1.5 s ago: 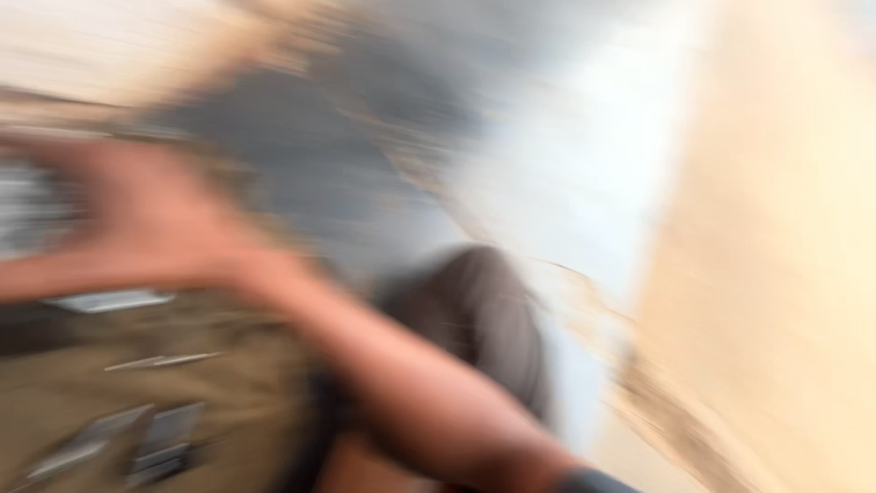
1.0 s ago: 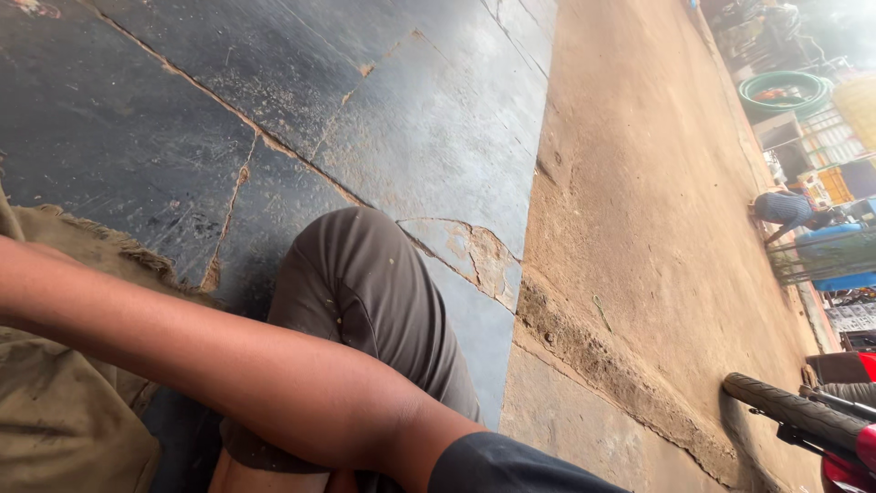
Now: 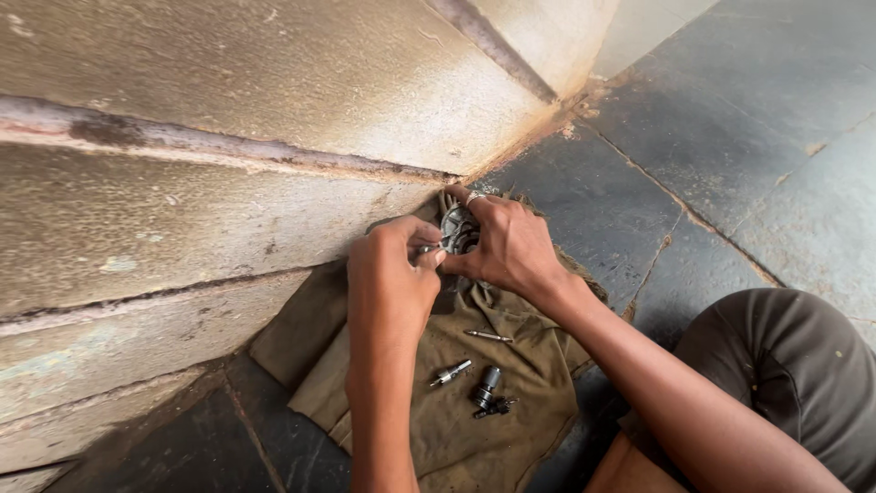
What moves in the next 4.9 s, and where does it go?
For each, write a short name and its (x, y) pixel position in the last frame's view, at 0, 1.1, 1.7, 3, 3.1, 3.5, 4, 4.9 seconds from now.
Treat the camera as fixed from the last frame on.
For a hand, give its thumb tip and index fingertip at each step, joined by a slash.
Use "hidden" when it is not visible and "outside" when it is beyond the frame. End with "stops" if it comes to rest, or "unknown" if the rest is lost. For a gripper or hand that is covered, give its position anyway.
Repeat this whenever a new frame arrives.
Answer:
silver cast metal housing: (460, 233) (477, 254) (514, 242) (538, 305) (531, 314) stops
thin metal rod with cylindrical head: (428, 248) hidden (439, 209) (462, 307) (465, 313) (480, 303) (478, 313) (440, 302)
left hand: (440, 252)/(430, 234) (462, 242)/(450, 224) (460, 212)/(448, 211) (473, 287)/(467, 301) (474, 297)/(466, 309) (465, 328)/(460, 328) (469, 320)/(462, 313) (435, 325)/(450, 323)
right hand: (441, 263)/(455, 178) (462, 285)/(472, 235) (499, 287)/(480, 215) (488, 287)/(496, 271) (488, 308)/(500, 287) (496, 306)/(485, 289) (492, 333)/(467, 325) (435, 316)/(417, 273)

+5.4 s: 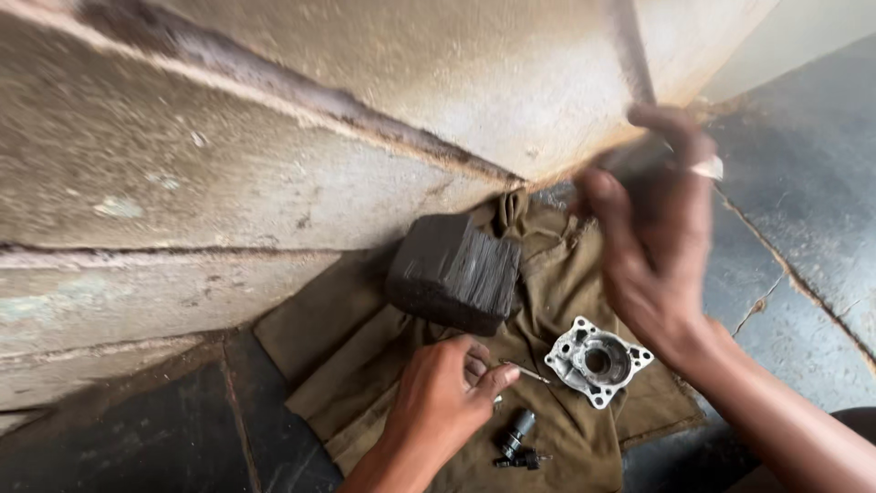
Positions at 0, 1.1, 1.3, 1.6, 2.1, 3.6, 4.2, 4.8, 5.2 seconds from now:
thin metal rod with cylindrical head: (623, 167) (524, 205) (537, 198) (528, 204) (650, 154) (511, 211) (498, 208) (510, 211) (530, 208)
left hand: (512, 379)/(486, 361) (520, 432)/(496, 385) (517, 431)/(496, 387) (517, 424)/(496, 379) (514, 414)/(491, 371) (512, 414)/(490, 378) (504, 416)/(491, 364) (505, 424)/(508, 372) (507, 423)/(495, 377)
right hand: (578, 191)/(602, 140) (515, 219)/(529, 159) (532, 208)/(545, 138) (521, 206)/(539, 137) (584, 171)/(637, 101) (500, 225)/(511, 157) (492, 220)/(483, 160) (529, 210)/(516, 171) (520, 213)/(537, 163)

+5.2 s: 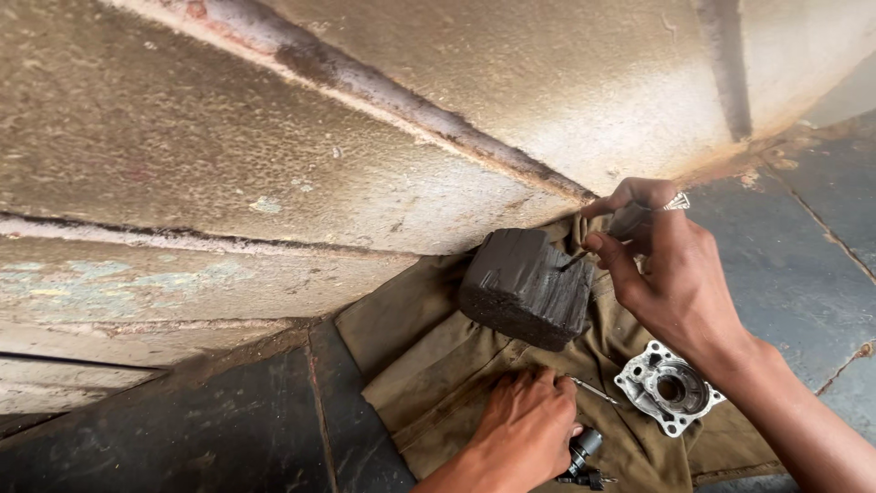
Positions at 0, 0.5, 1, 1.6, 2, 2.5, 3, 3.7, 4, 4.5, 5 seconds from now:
thin metal rod with cylindrical head: (613, 230) (609, 232) (693, 208) (711, 200) (620, 230) (607, 236) (617, 230) (603, 232) (677, 195) (600, 237) (630, 209)
right hand: (603, 234)/(623, 191) (601, 240)/(605, 204) (633, 212)/(657, 169) (662, 207)/(683, 167) (605, 229)/(621, 192) (592, 240)/(606, 209) (602, 226)/(629, 183) (585, 233)/(617, 197) (619, 213)/(650, 173) (574, 237)/(606, 200) (603, 214)/(629, 177)

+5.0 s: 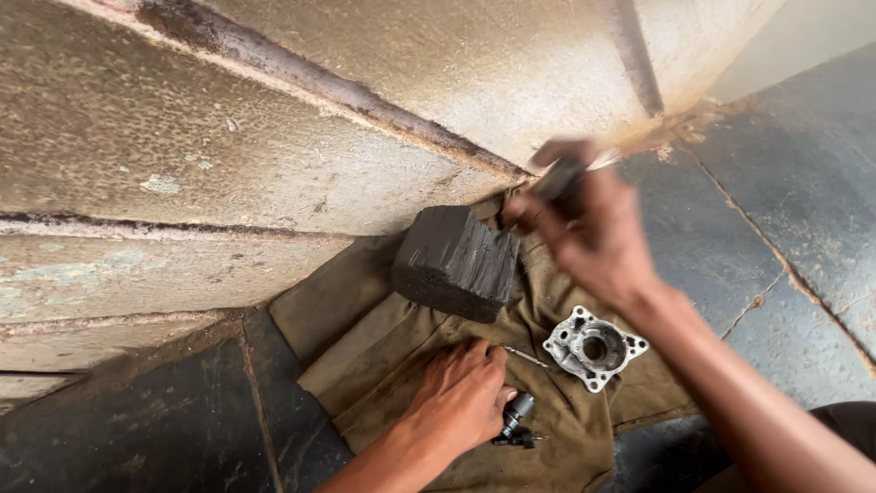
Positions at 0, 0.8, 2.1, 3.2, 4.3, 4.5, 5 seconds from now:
thin metal rod with cylindrical head: (547, 188) (523, 213) (516, 205) (590, 161) (594, 147) (525, 189) (514, 200)
left hand: (510, 396)/(494, 370) (509, 393)/(496, 353) (501, 388)/(487, 352) (503, 388)/(488, 362) (497, 388)/(486, 357) (499, 389)/(484, 363) (499, 387)/(484, 365)
right hand: (523, 193)/(545, 156) (506, 222)/(518, 182) (509, 208)/(518, 172) (544, 178)/(560, 144) (544, 168)/(560, 128) (527, 182)/(535, 143) (497, 213)/(512, 167)

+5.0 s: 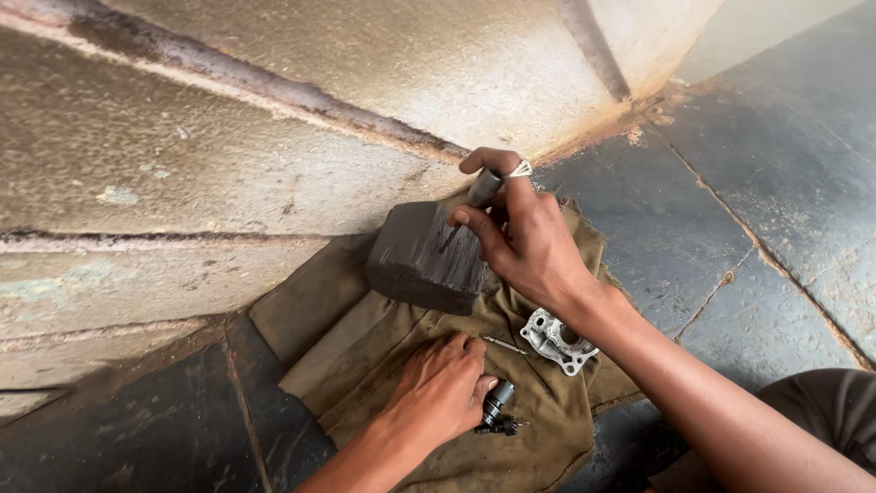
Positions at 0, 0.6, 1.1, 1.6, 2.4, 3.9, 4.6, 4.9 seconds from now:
thin metal rod with cylindrical head: (475, 199) (519, 163) (518, 171) (466, 223) (484, 219) (495, 206) (557, 198) (573, 191)
left hand: (486, 384)/(470, 364) (494, 383)/(478, 356) (498, 381)/(483, 348) (493, 384)/(477, 360) (494, 382)/(478, 357) (450, 239)/(387, 210) (463, 246)/(419, 226) (464, 249)/(413, 223)
right hand: (459, 213)/(469, 165) (496, 186)/(504, 146) (480, 198)/(483, 161) (471, 219)/(462, 193) (481, 234)/(474, 211) (488, 216)/(484, 169) (524, 209)/(518, 192) (529, 209)/(522, 178)

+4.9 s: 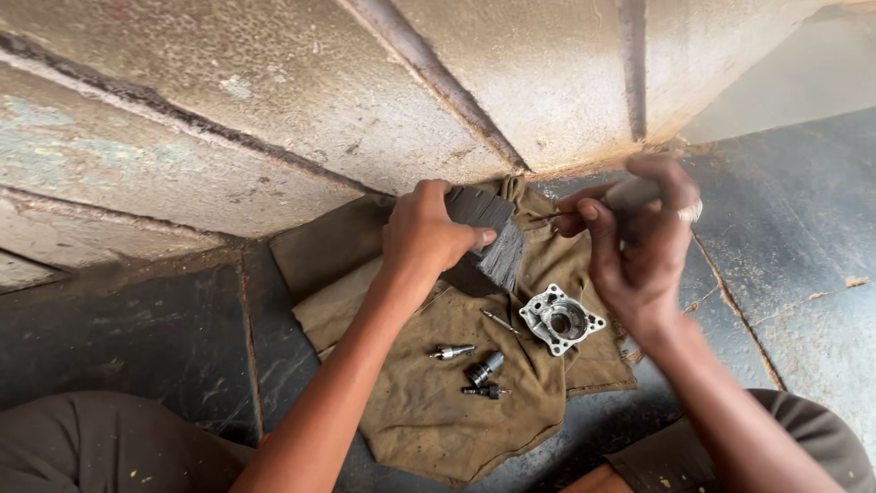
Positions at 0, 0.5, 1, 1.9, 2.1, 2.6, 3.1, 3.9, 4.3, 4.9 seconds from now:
thin metal rod with cylindrical head: (613, 200) (542, 226) (653, 189) (620, 243) (674, 216) (609, 244) (562, 256) (617, 227) (592, 250) (611, 233)
right hand: (567, 208)/(574, 179) (547, 221)/(557, 196) (607, 193)/(619, 187) (597, 229)/(609, 211) (623, 222)/(641, 211) (601, 233)/(612, 220) (552, 244)/(559, 220) (570, 233)/(586, 216) (562, 239)/(560, 228) (564, 239)/(589, 216)

